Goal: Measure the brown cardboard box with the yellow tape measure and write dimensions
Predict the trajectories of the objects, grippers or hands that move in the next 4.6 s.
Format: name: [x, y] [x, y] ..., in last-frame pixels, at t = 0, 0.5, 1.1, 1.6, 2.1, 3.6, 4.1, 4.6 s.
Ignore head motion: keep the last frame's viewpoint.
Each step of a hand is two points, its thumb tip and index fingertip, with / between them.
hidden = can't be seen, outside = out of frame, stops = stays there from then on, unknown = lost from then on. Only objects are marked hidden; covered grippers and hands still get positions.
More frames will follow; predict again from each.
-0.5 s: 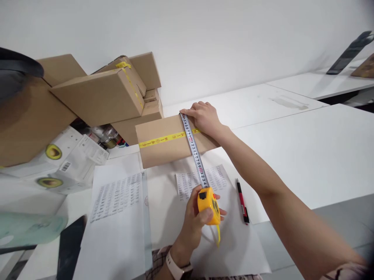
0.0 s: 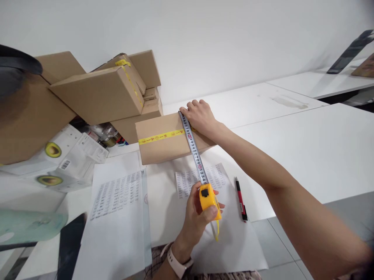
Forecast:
yellow tape measure: [209, 201] [196, 231] [204, 267] [201, 249] [167, 145] [164, 147] stops
brown cardboard box with yellow tape stripe: [175, 137] [174, 148] [179, 150] stops
red and black pen: [241, 199] [241, 199] [241, 199] [241, 199] [243, 198] [247, 181] stops
left hand: [216, 205]/[207, 186] [208, 247]/[193, 209] outside/[205, 237] [210, 269]/[179, 213] [183, 157]/[155, 131] [219, 199]/[224, 188] stops
right hand: [184, 114]/[182, 114] [184, 128]/[188, 120] [259, 149]/[234, 139] [214, 218]/[206, 216] [237, 189]/[234, 181] [226, 178]/[234, 185] stops

